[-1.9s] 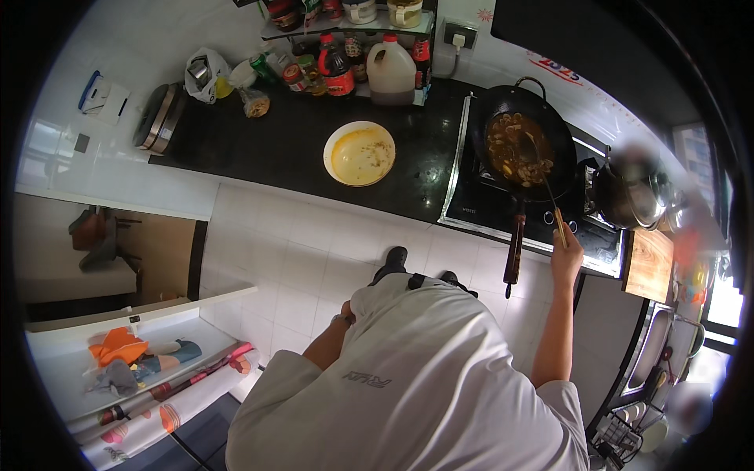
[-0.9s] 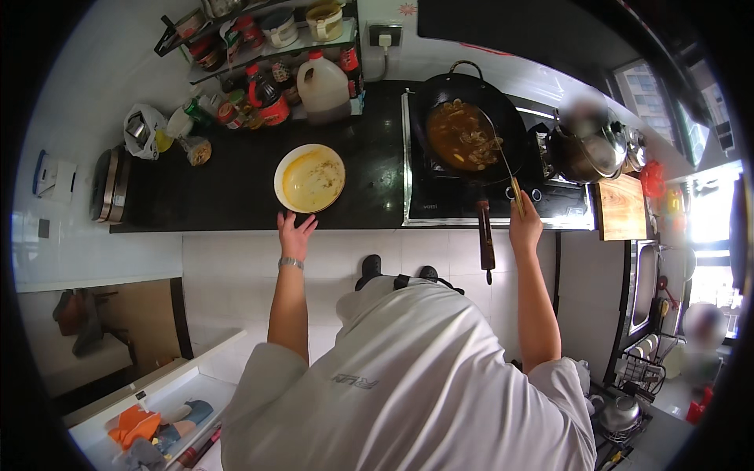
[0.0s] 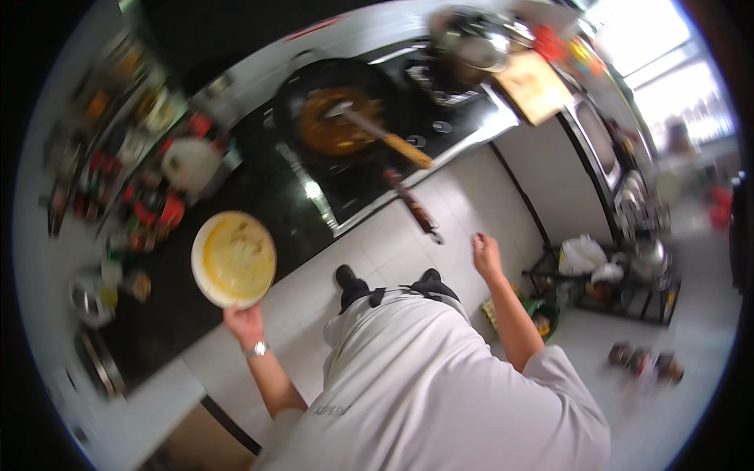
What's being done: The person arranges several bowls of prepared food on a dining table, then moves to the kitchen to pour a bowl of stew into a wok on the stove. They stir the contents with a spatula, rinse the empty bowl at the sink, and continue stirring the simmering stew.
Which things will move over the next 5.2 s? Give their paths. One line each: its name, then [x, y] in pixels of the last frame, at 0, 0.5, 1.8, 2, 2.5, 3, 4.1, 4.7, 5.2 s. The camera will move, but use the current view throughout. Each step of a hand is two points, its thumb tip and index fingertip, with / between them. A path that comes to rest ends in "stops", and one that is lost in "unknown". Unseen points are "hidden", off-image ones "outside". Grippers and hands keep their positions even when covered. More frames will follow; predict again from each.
large white bowl: [233, 259] [417, 202] [604, 153] [600, 147] [593, 144] [593, 142] [592, 142] [585, 136] [586, 136]
left hand: [235, 299]/[234, 279] [412, 268]/[400, 222] [580, 127]/[577, 121] [584, 109]/[585, 106] [590, 109]/[591, 110] stops
right hand: [474, 239]/[479, 235] [508, 266]/[503, 261] [613, 167]/[603, 164] [606, 159]/[599, 159] [600, 155]/[591, 154] [599, 151]/[591, 151] [599, 153]/[591, 152] [595, 150]/[585, 145] [594, 148]/[588, 146]

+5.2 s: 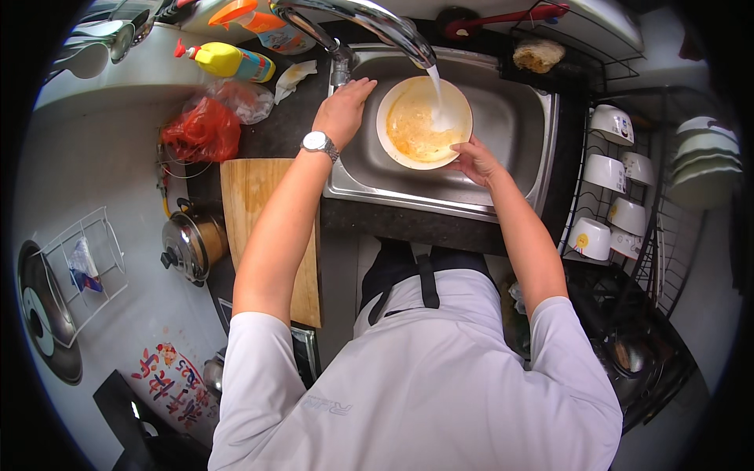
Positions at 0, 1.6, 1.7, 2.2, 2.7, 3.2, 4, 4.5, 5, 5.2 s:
large white bowl: [424, 122] [445, 136] [445, 137] [443, 152] [422, 156] [408, 154] [406, 155] [391, 178] [323, 277] [324, 340]
left hand: [361, 96]/[373, 80] [360, 97]/[373, 81] [360, 97]/[374, 80] [377, 118]/[363, 97] [376, 145]/[393, 149] [391, 124]/[390, 143] [401, 108]/[392, 136] [350, 216]/[353, 181] [329, 341]/[300, 300] [345, 387]/[324, 360]
right hand: [453, 146]/[448, 125] [471, 151]/[462, 152] [471, 151]/[463, 153] [471, 164]/[458, 168] [458, 172]/[434, 174] [454, 154]/[412, 170] [452, 161]/[406, 168] [446, 188]/[415, 180] [375, 259]/[347, 241] [348, 311]/[333, 300]

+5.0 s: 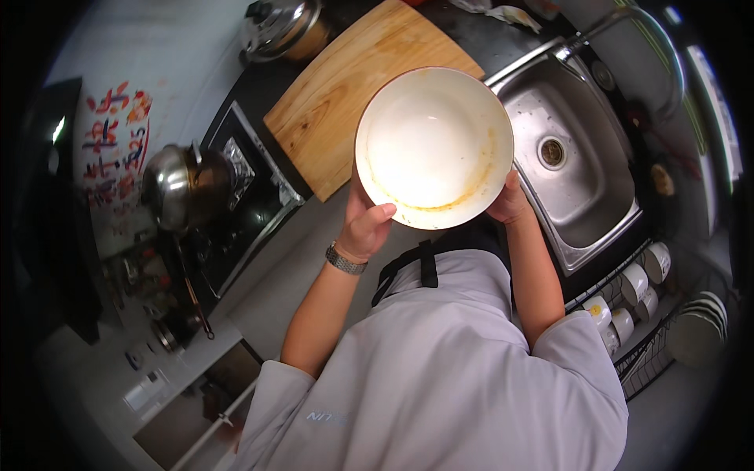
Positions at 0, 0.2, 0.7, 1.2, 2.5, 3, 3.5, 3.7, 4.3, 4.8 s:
large white bowl: [434, 148] [333, 224] [279, 371] [255, 370] [191, 285] [192, 278] stops
metal spatula with wooden handle: hidden hidden [185, 261] [185, 261] [167, 244] [168, 269] [175, 270] [173, 255] [184, 242] [196, 248]
left hand: [390, 209]/[382, 147] [321, 277]/[318, 232] [307, 383]/[300, 362] [281, 383]/[278, 368] [201, 293]/[200, 283] [199, 286]/[203, 276] [201, 289]/[205, 282] [211, 304]/[210, 299] [275, 327]/[287, 328] [263, 319]/[276, 320]
right hand: [515, 175]/[463, 146] [434, 197]/[390, 181] [321, 260]/[334, 268] [224, 279]/[202, 273] [172, 258]/[164, 254] [173, 289]/[165, 284] [178, 289]/[170, 283] [176, 274]/[169, 267] [192, 266]/[187, 259] [224, 277]/[209, 263]

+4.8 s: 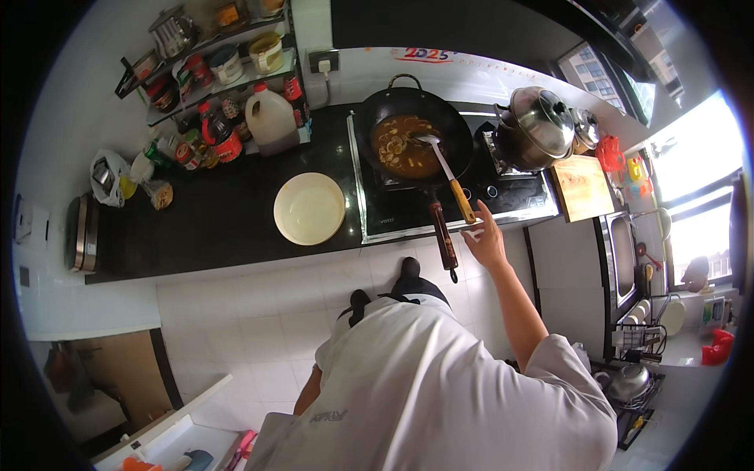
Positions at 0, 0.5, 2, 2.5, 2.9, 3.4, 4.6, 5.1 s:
metal spatula with wooden handle: [448, 173] [448, 173] [448, 173] [448, 173] [448, 173] [448, 173] [451, 152] [463, 170]
left hand: [318, 335]/[328, 342] [313, 338]/[322, 346] [328, 343]/[334, 346] [325, 339]/[326, 340] [321, 282]/[323, 280] [411, 250]/[413, 253] [444, 250]/[437, 254] [440, 250]/[430, 252]
right hand: [466, 231]/[480, 203] [435, 314]/[429, 323] [441, 302]/[440, 311] [442, 310]/[445, 311] [437, 282]/[434, 279] [453, 274]/[457, 269] [472, 179]/[472, 158] [497, 189]/[495, 172]

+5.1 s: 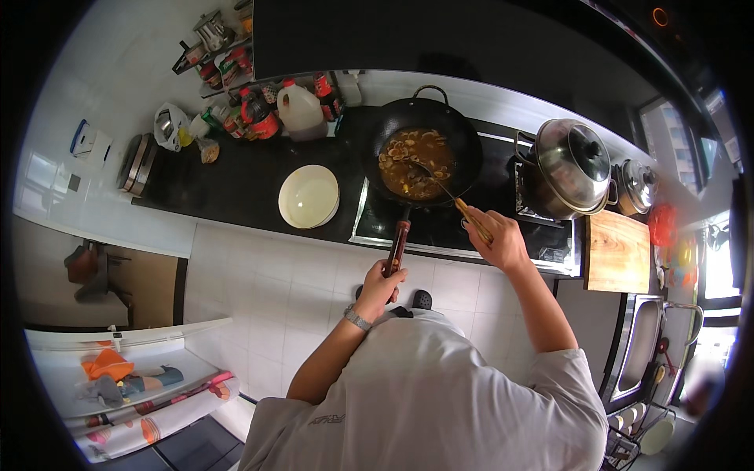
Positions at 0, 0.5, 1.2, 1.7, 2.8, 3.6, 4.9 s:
metal spatula with wooden handle: [451, 197] [445, 194] [462, 197] [464, 170] [454, 172] [463, 175] [467, 180]
left hand: [405, 270]/[398, 269] [406, 271]/[399, 267] [412, 272]/[405, 270] [409, 269]/[407, 271] [374, 265]/[378, 254] [363, 260]/[369, 257] [368, 262]/[373, 261]
right hand: [471, 226]/[472, 206] [469, 225]/[470, 205] [497, 222]/[493, 200] [486, 201]/[486, 181] [467, 196]/[470, 187] [473, 199]/[478, 188] [482, 208]/[485, 199]

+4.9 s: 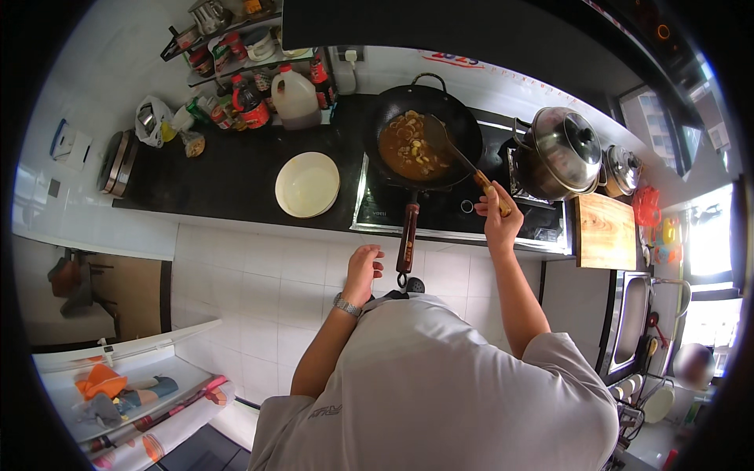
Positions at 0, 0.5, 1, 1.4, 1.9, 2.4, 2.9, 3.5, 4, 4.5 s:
metal spatula with wooden handle: [469, 165] [458, 164] [451, 168] [450, 173] [449, 181] [438, 186] [458, 178] [447, 180] [482, 176] [464, 162]
left hand: [375, 249]/[379, 248] [375, 248]/[380, 248] [373, 250]/[378, 251] [373, 251]/[379, 250] [375, 250]/[381, 251] [329, 247]/[340, 243] outside outside outside outside
right hand: [490, 190]/[490, 182] [474, 189]/[476, 181] [468, 190]/[470, 181] [467, 200]/[471, 190] [470, 206]/[472, 196] [466, 210]/[466, 199] [474, 203]/[477, 191] [464, 209]/[467, 193] [507, 203]/[502, 180] [483, 182]/[480, 165]

